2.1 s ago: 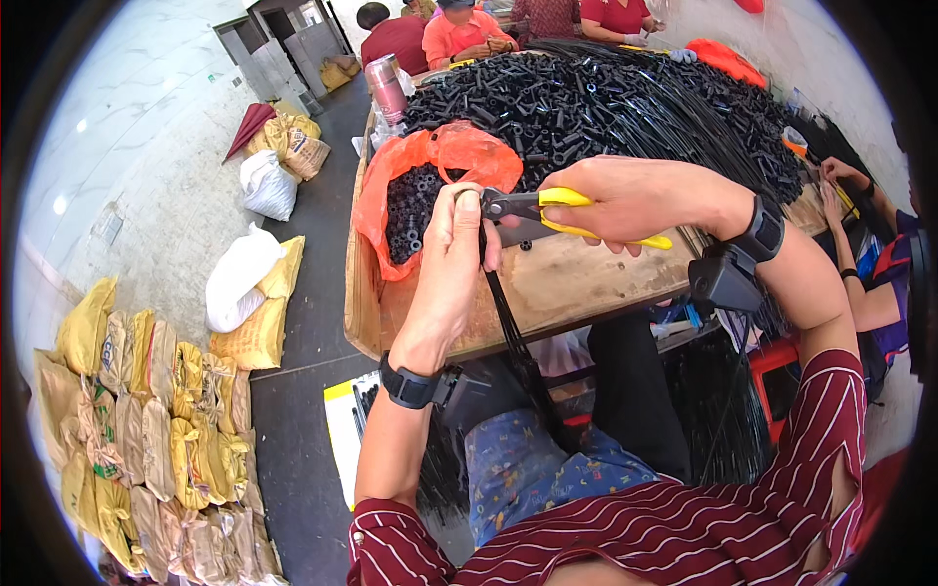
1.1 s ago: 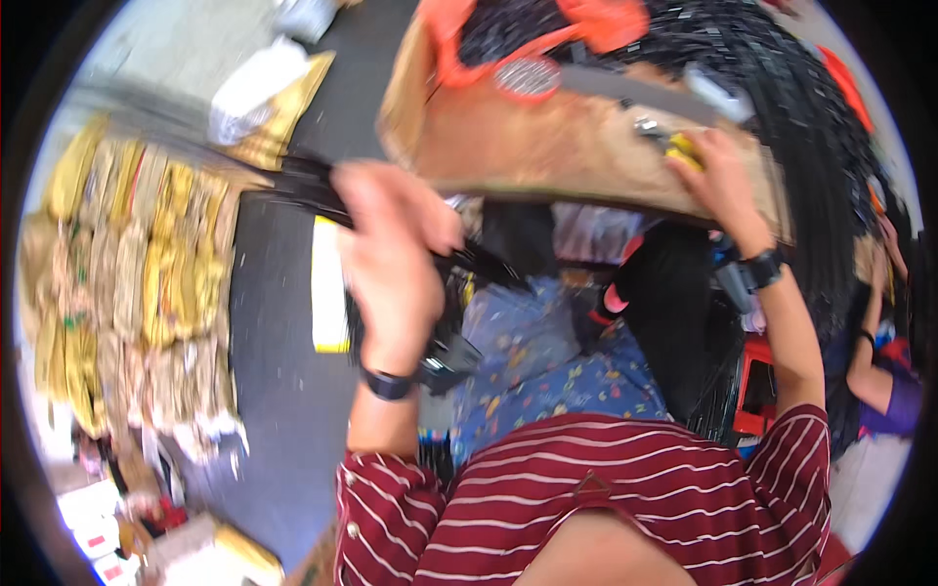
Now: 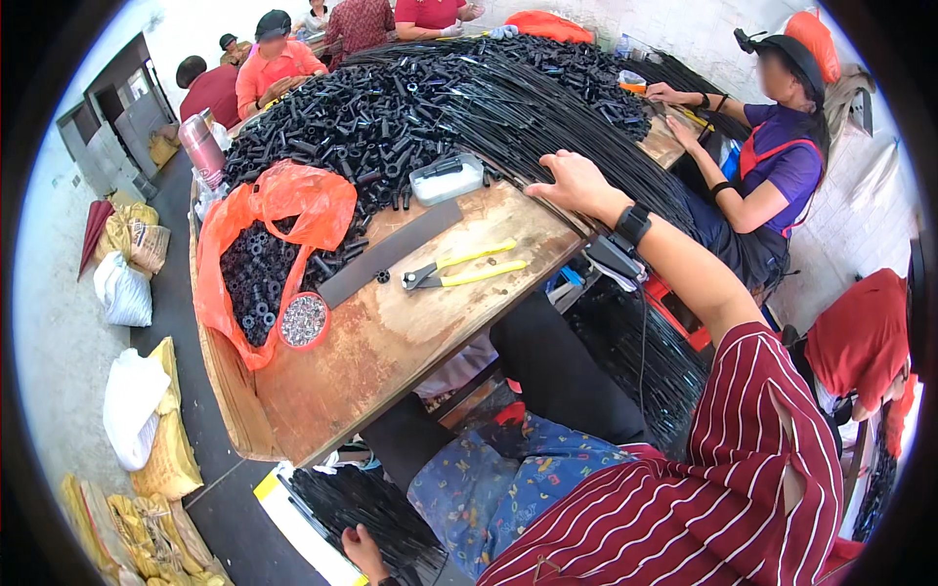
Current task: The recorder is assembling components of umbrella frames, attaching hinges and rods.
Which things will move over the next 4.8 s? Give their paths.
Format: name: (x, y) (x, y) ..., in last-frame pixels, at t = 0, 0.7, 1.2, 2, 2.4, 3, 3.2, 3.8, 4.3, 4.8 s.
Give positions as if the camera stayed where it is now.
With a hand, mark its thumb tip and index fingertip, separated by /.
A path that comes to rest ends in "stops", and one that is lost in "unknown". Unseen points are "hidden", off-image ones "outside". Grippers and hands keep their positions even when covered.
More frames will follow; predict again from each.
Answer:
bundle of black umbrella ribs: hidden (525, 165) (528, 182) (490, 141) (473, 21) (464, 81) (450, 103) (423, 150) (319, 181) (359, 154)
left hand: (361, 526)/(349, 528) (378, 516)/(367, 515) (387, 516)/(376, 514) (389, 515)/(378, 512) (384, 493)/(376, 487) (475, 234)/(473, 231) (431, 146)/(436, 159) (403, 139)/(417, 156) (324, 166)/(332, 156) (371, 122)/(363, 135)
right hand: (534, 189)/(545, 169) (534, 171)/(548, 188) (537, 211)/(547, 200) (497, 138)/(499, 162) (478, 16)/(466, 39) (468, 106)/(474, 132) (457, 122)/(462, 154) (436, 174)/(430, 201) (519, 71)/(504, 82) (449, 148)/(441, 163)

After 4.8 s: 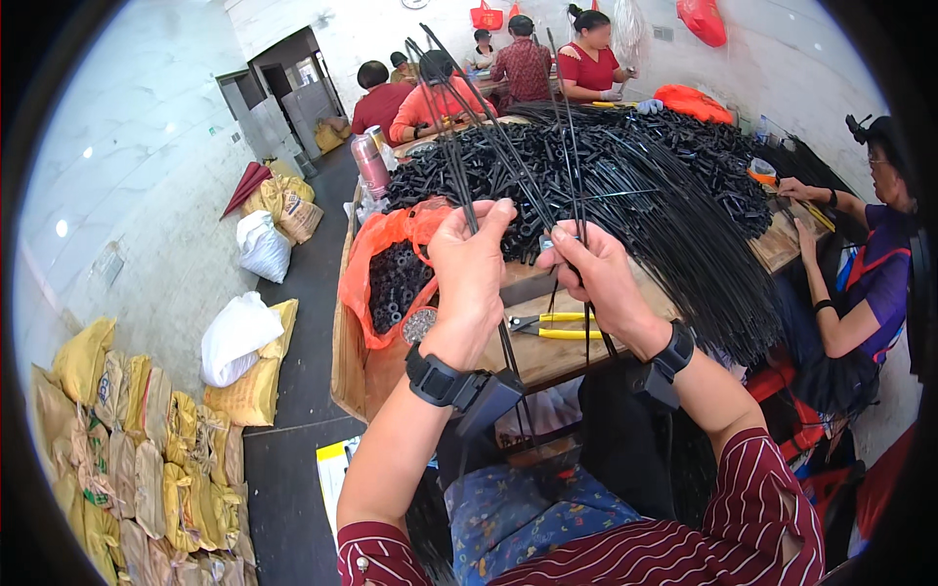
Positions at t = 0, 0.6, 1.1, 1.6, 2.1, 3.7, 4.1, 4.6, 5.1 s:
bundle of black umbrella ribs: (491, 220) (507, 227) (514, 229) (521, 240) (515, 236) (494, 249) (482, 250) (491, 260) (466, 266)
left hand: (501, 200)/(496, 207) (517, 215)/(506, 217) (510, 212)/(507, 219) (462, 202)/(484, 218) (520, 212)/(510, 212) (490, 213)/(501, 213) (475, 216)/(485, 214) (511, 219)/(498, 222) (468, 234)/(475, 224)
right hand: (558, 229)/(552, 239) (544, 241)/(528, 255) (540, 240)/(531, 254) (562, 222)/(558, 233) (540, 246)/(531, 252) (593, 213)/(573, 216) (554, 257)/(535, 259) (538, 279)/(516, 282) (579, 166)/(563, 170)

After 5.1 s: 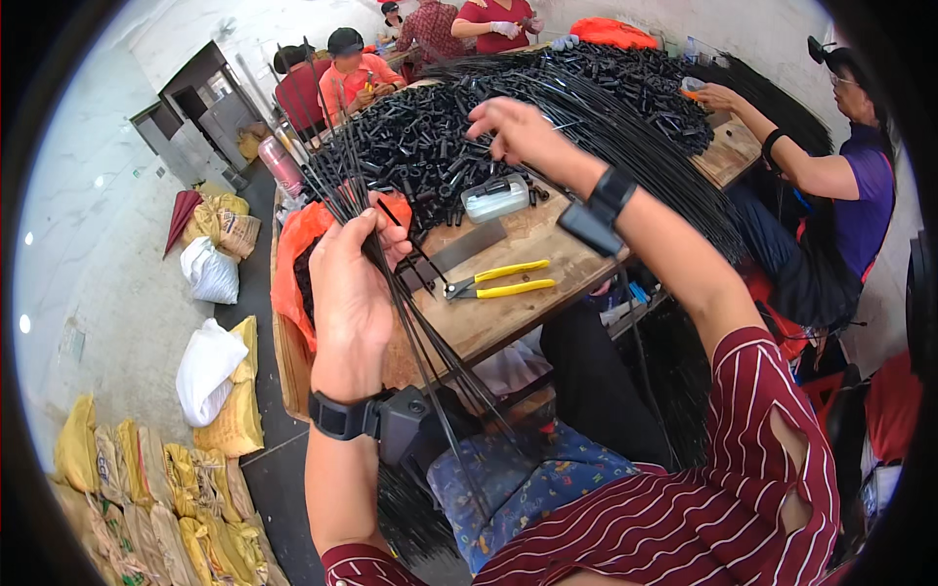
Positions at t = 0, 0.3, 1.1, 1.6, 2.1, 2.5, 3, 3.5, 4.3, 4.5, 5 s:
yellow-handled cutting pliers: (494, 281) (494, 281) (569, 239) (594, 256) (594, 256) (594, 256) (594, 256) (594, 256) (594, 256) (594, 256) hidden
bundle of black umbrella ribs: (375, 246) (384, 278) (399, 280) (448, 287) (451, 300) (462, 330) (481, 347) stops
left hand: (369, 212)/(377, 199) (374, 222)/(381, 200) (391, 234)/(405, 210) (449, 251)/(473, 235) (444, 269)/(469, 264) (479, 350)/(492, 341) (504, 375)/(512, 368) (500, 373)/(509, 366) (486, 408)/(461, 397) (491, 382)/(460, 337) (510, 369)/(477, 308)
right hand: (488, 111)/(473, 119) (605, 144)/(608, 138) (575, 261)/(581, 239) (456, 237)/(434, 231) (449, 280)/(456, 273) (442, 242)/(422, 238) (488, 193)/(480, 190) (502, 197)/(502, 195) (503, 193)/(505, 192) (506, 190)/(506, 188) (477, 222)/(475, 224)

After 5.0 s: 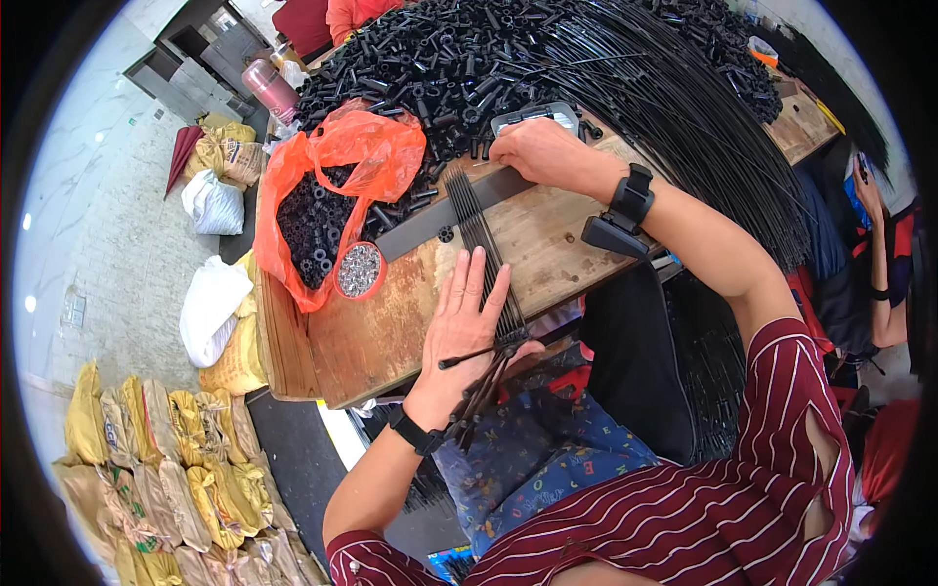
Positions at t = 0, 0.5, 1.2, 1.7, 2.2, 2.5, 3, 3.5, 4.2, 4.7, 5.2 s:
right hand: (507, 157)/(504, 158) (496, 163)/(494, 163) (493, 163)/(491, 163) (490, 165)/(489, 168) (492, 164)/(489, 166) (493, 162)/(488, 165) (490, 163)/(484, 164) (488, 165)/(482, 168) (496, 169)/(489, 170) (488, 165)/(481, 167) (486, 167)/(485, 170)

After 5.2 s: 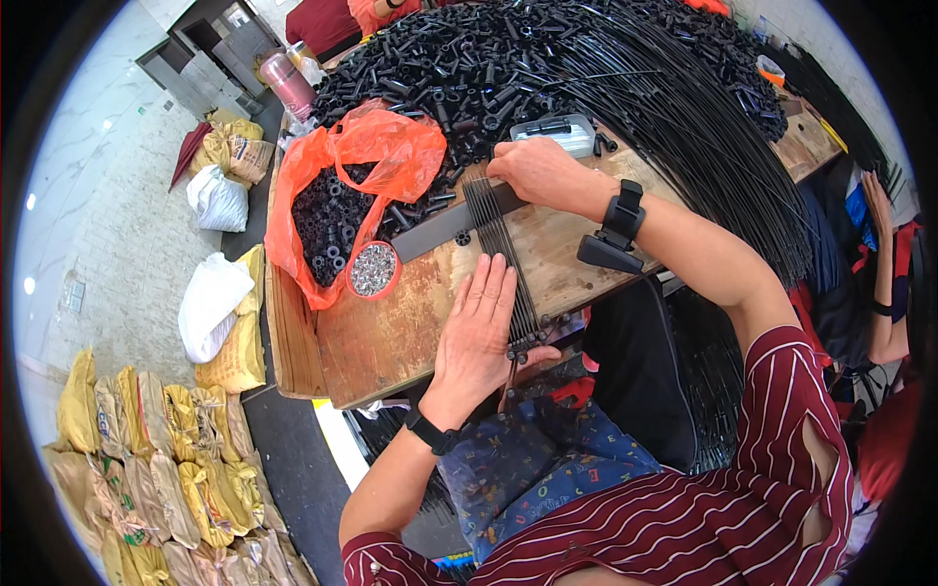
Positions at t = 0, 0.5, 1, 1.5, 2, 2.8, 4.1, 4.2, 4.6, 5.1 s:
right hand: (503, 174)/(502, 177) (504, 172)/(498, 175) (503, 171)/(496, 173) (500, 171)/(493, 172) (503, 170)/(494, 166) (512, 173)/(500, 174) (503, 168)/(486, 158) (534, 133)/(526, 131) (556, 137)/(556, 138) (537, 134)/(533, 134)

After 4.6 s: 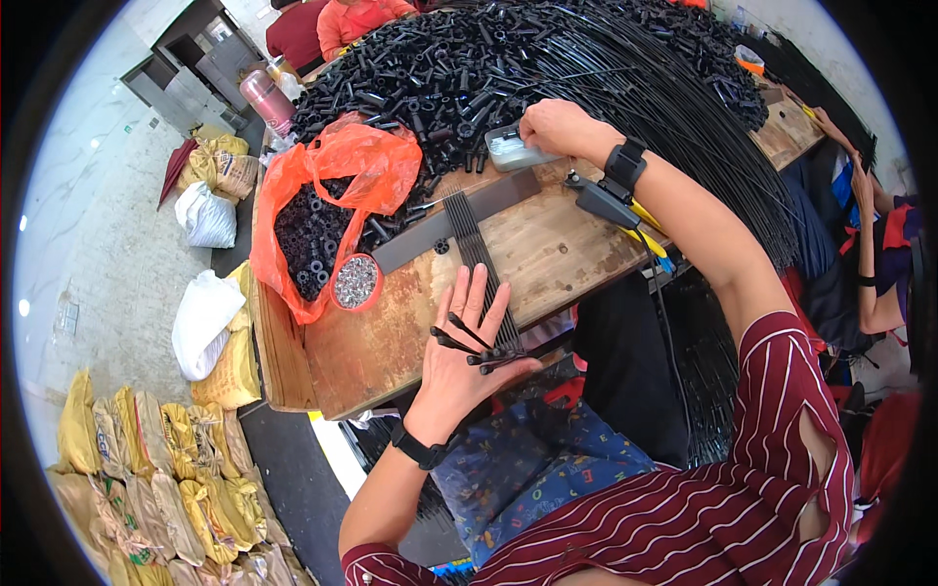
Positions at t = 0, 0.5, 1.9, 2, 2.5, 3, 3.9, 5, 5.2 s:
bundle of black umbrella ribs: (507, 330) (508, 334) (509, 339) (509, 339) (510, 340) (506, 330) (499, 313) (476, 319) (477, 324)
right hand: (534, 140)/(533, 141) (513, 138)/(510, 139) (488, 176)/(485, 179) (486, 177)/(483, 180) (477, 179)/(474, 180) (472, 183)/(465, 178) (539, 140)/(535, 139) (546, 199)/(527, 187) (540, 203)/(524, 189)

